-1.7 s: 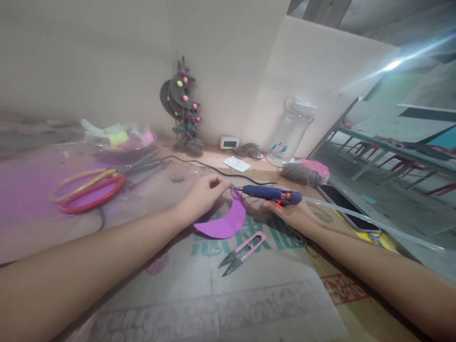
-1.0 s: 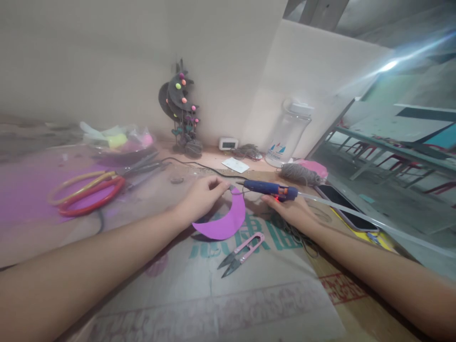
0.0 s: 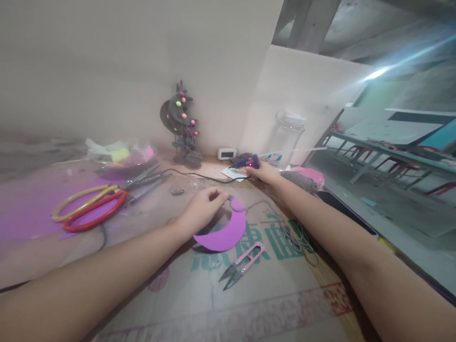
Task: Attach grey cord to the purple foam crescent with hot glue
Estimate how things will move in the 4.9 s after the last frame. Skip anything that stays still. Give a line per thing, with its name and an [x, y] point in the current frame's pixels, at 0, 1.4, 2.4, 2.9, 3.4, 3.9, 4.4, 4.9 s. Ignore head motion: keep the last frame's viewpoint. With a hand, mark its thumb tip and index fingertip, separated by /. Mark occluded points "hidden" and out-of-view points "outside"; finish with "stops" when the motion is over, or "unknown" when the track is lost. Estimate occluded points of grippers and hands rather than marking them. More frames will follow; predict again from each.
purple foam crescent: [231, 236] [232, 240] [233, 250] stops
grey cord: [234, 205] [237, 208] stops
left hand: [229, 194]/[224, 203] [233, 198]/[228, 207] [237, 204]/[232, 214] stops
right hand: [247, 169]/[249, 169] [243, 210]/[241, 213] [246, 202]/[246, 208] [247, 203]/[249, 210] [247, 204]/[248, 210] [246, 204]/[247, 211] [250, 200]/[241, 199] [245, 210]/[244, 205]

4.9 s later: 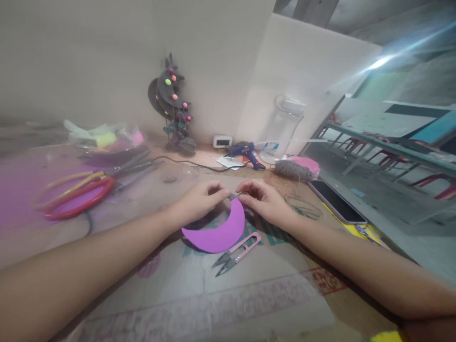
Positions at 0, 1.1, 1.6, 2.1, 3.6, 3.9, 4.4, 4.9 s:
purple foam crescent: [227, 236] [229, 220] [232, 214] [234, 218] [232, 216] [232, 215] [246, 187] [242, 187]
grey cord: [234, 195] [233, 183] [231, 179] [229, 180] [226, 178] [226, 178] [225, 181] [225, 185]
left hand: [232, 191]/[226, 201] [226, 181]/[220, 190] [224, 177]/[224, 178] [226, 183]/[227, 179] [222, 179]/[222, 178] [222, 178]/[221, 178] [219, 171]/[217, 182] [224, 176]/[220, 192]
right hand: [239, 197]/[238, 192] [245, 189]/[243, 189] [239, 192]/[245, 198] [240, 192]/[247, 200] [236, 199]/[241, 204] [235, 200]/[241, 205] [250, 184]/[255, 186] [250, 194]/[246, 194]

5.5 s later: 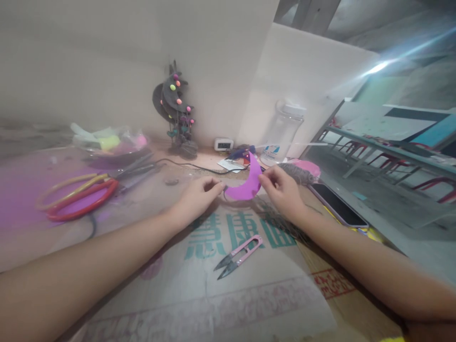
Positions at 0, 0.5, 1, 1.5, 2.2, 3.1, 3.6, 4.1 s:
purple foam crescent: [251, 186] [252, 182] [255, 192] [248, 187] [249, 186] [245, 176] stops
blue hot glue gun: [244, 153] [244, 153] [251, 157] [268, 167] [270, 168] [256, 196] stops
right hand: [259, 178]/[263, 184] [255, 164]/[257, 155] unknown

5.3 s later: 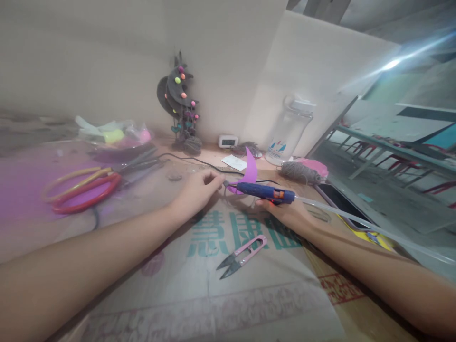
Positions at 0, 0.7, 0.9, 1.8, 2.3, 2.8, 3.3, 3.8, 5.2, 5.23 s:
purple foam crescent: [251, 174] [249, 174] [251, 174] [250, 175] [250, 183] [254, 186] [253, 185] [255, 183] [255, 195] [256, 195]
blue hot glue gun: [266, 192] [269, 190] [272, 192] [268, 193] [287, 171] [267, 140] [246, 147] [250, 147] stops
grey cord: [225, 185] [226, 185] [226, 185] [225, 186] [226, 186] [229, 188] [229, 188] [230, 187] [238, 186] [238, 186]
left hand: [226, 177]/[221, 187] [226, 178]/[221, 187] [225, 177]/[220, 187] [225, 177]/[220, 188] [226, 177]/[221, 188] [229, 180]/[225, 188] [227, 179]/[224, 188] [227, 178]/[223, 188] [232, 184]/[226, 194] [232, 184]/[226, 193]
right hand: [255, 200]/[258, 198] [256, 197]/[259, 195] [256, 199]/[261, 198] [255, 199]/[259, 198] [271, 179]/[271, 189] [258, 152]/[259, 156] [245, 160]/[249, 159] unknown

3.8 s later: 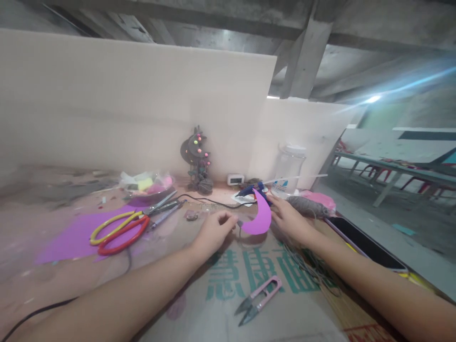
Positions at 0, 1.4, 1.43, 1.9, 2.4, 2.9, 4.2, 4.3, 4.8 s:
purple foam crescent: [262, 220] [263, 232] [264, 233] [265, 229] [275, 239] [284, 250] [276, 236] stops
grey cord: [240, 225] [247, 224] [247, 224] [247, 224] [246, 233] [248, 240] [245, 233] stops
left hand: [237, 217]/[234, 226] [242, 223]/[237, 232] [242, 222]/[237, 232] [241, 222]/[237, 231] [245, 226]/[239, 236] [249, 233]/[242, 242] [245, 225]/[238, 236] stops

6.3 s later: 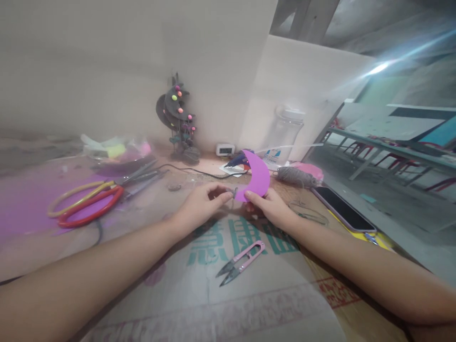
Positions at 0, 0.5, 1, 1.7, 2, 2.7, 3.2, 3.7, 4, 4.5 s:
purple foam crescent: [260, 179] [260, 178] [259, 178] [257, 178] [257, 177] [245, 170] [232, 168] [236, 164] [240, 164] [235, 162]
pink thread snips: [242, 261] [242, 261] [242, 261] [242, 261] [242, 261] [242, 261] [238, 264] [256, 206] [249, 203] [248, 200]
left hand: [232, 195]/[231, 196] [228, 191]/[228, 199] [231, 195]/[228, 201] [233, 197]/[229, 204] [232, 195]/[228, 205] [238, 204]/[236, 213] [230, 194]/[226, 202] [230, 195]/[229, 203] [234, 199]/[233, 206] [236, 199]/[236, 205]
right hand: [244, 192]/[249, 206] [243, 193]/[249, 208] [243, 193]/[249, 208] [242, 196]/[248, 209] [244, 194]/[249, 209] [246, 188]/[250, 201] [247, 274]/[234, 254] [253, 213]/[243, 208] [251, 210]/[244, 200] [250, 206]/[244, 201]

